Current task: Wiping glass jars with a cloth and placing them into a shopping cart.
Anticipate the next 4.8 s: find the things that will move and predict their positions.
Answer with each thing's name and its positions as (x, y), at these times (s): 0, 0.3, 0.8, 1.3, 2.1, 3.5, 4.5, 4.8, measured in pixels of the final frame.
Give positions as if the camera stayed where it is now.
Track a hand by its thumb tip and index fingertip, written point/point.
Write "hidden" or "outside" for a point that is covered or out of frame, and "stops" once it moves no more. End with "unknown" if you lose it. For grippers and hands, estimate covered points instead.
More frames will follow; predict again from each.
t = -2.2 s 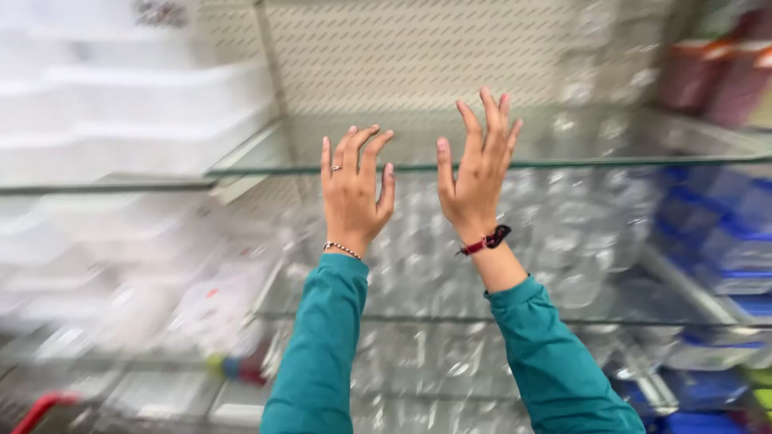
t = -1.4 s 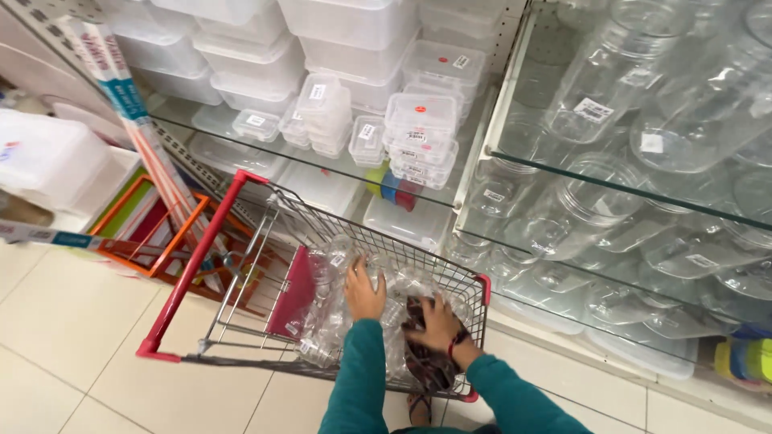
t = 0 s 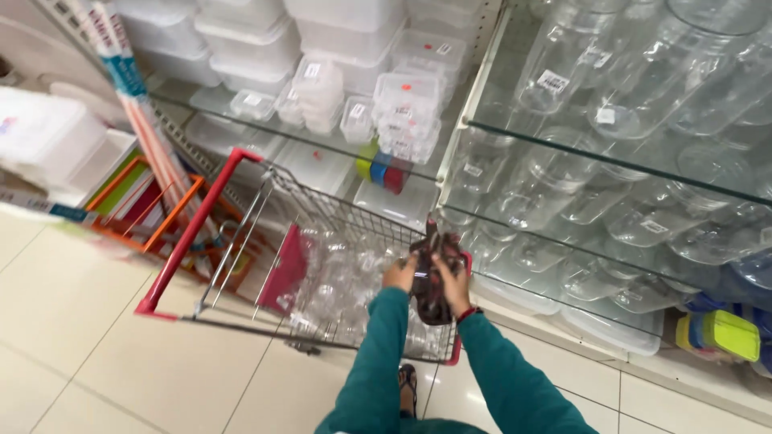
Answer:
dark patterned cloth: (437, 275) (436, 300) (452, 288) (454, 351) stops
small clear jar: (414, 263) (433, 275) (437, 260) (430, 227) outside outside outside outside
left hand: (415, 254)/(407, 260) (427, 262)/(422, 255) (443, 279)/(422, 247) (432, 232)/(413, 208) outside outside outside outside
right hand: (434, 258)/(433, 256) (450, 259)/(448, 247) (461, 257)/(439, 261) (445, 262)/(446, 240) outside outside outside outside

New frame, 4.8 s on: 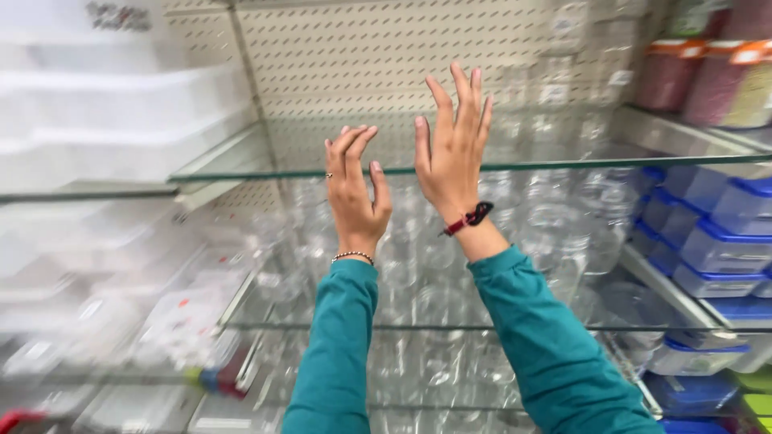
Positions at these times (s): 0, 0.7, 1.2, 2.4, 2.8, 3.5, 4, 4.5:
dark patterned cloth: outside outside outside (195, 403) (202, 364) (193, 388) (224, 421) outside
tall clear jar: hidden hidden outside outside (161, 418) (156, 404) (146, 394) (161, 412)
left hand: (372, 164)/(371, 130) (155, 428)/(143, 406) outside outside/(178, 408) outside/(145, 392) outside/(149, 383) (176, 415)/(118, 392) outside/(137, 402)
right hand: (418, 119)/(429, 81) (205, 410)/(205, 382) outside (233, 374)/(228, 383) (240, 352)/(255, 344) (239, 368)/(228, 383) (258, 386)/(247, 396) (225, 431)/(232, 414)

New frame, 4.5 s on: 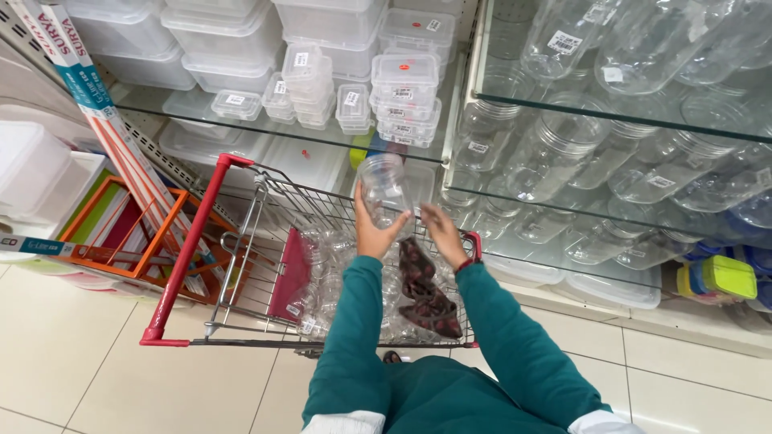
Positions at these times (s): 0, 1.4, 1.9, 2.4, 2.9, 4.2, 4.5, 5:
tall clear jar: (385, 192) outside outside outside outside hidden hidden hidden
left hand: (410, 214)/(357, 178) outside outside outside outside outside (623, 17)/outside (407, 232)/(402, 210)
right hand: (423, 218)/(420, 204) outside outside outside outside outside (694, 16)/outside (432, 243)/(447, 214)

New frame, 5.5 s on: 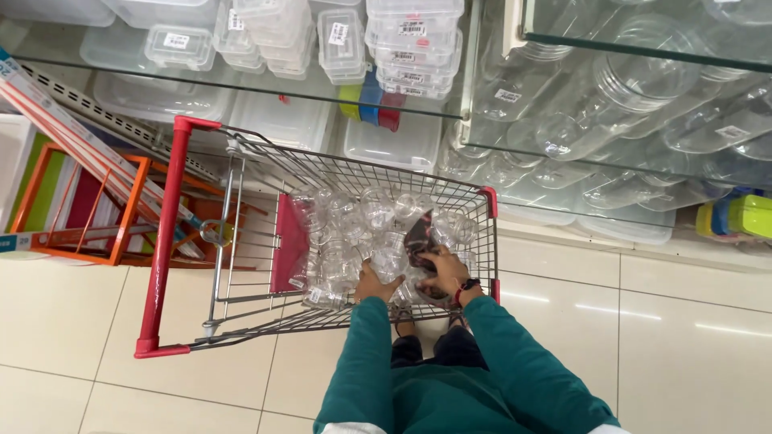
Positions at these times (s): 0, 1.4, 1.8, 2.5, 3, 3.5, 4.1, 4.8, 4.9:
dark patterned cloth: (423, 247) (459, 214) (458, 200) (443, 179) (431, 174) (465, 179) (463, 185) (441, 259) (441, 259)
medium clear jar: (386, 264) (419, 246) (418, 239) (413, 245) (387, 185) (440, 194) (433, 221) (427, 182) (472, 166)
left hand: (405, 282)/(367, 259) (427, 265)/(418, 192) (422, 256)/(403, 190) (427, 255)/(408, 195) (404, 174)/(381, 165) (451, 190)/(401, 161) (461, 231)/(404, 177) (427, 177)/(387, 139) (428, 150)/(413, 113)
right hand: (418, 287)/(419, 253) (445, 211)/(451, 172) (460, 189)/(453, 174) (439, 182)/(442, 167) (449, 181)/(448, 176) (487, 165)/(459, 168) (480, 182)/(462, 191) (440, 217)/(451, 143) (457, 196)/(482, 114)

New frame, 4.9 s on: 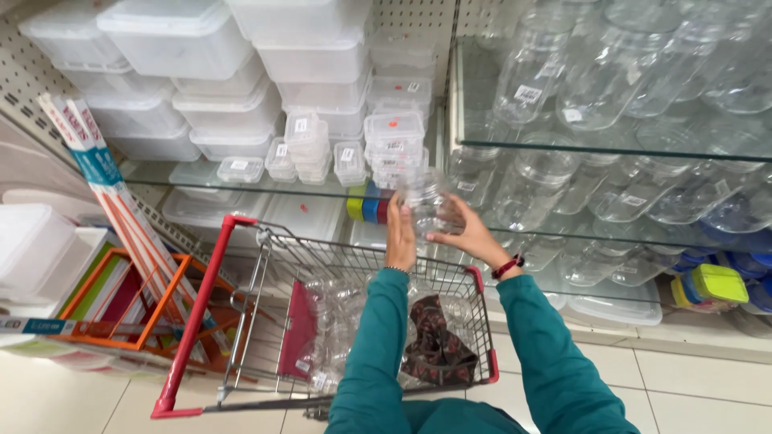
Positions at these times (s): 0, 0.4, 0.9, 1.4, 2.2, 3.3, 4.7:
dark patterned cloth: (437, 346) (437, 346) hidden hidden hidden hidden (419, 324)
medium clear jar: (428, 205) (650, 18) outside outside outside outside hidden
left hand: (405, 207)/(397, 192) (590, 39)/outside outside outside outside outside (400, 281)/(372, 272)
right hand: (429, 238)/(441, 190) (579, 99)/(616, 31) outside outside outside outside (431, 354)/(420, 315)

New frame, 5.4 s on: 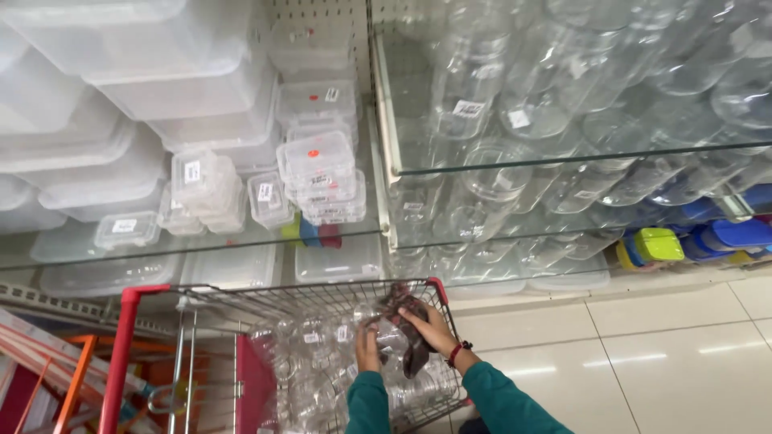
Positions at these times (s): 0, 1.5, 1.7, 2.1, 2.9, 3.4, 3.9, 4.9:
dark patterned cloth: (409, 325) (436, 310) (432, 304) (447, 308) (440, 397) hidden hidden hidden
clear lidded jar: (385, 338) (407, 281) (404, 274) (419, 273) (407, 267) outside outside outside
left hand: (372, 318)/(369, 317) (425, 282)/(395, 279) (418, 276)/(390, 275) (447, 286)/(396, 261) (380, 272)/(375, 249) outside outside outside
right hand: (402, 310)/(406, 300) (443, 277)/(433, 280) (433, 279)/(432, 275) (452, 272)/(442, 280) (412, 306)/(417, 254) (738, 57)/outside outside outside

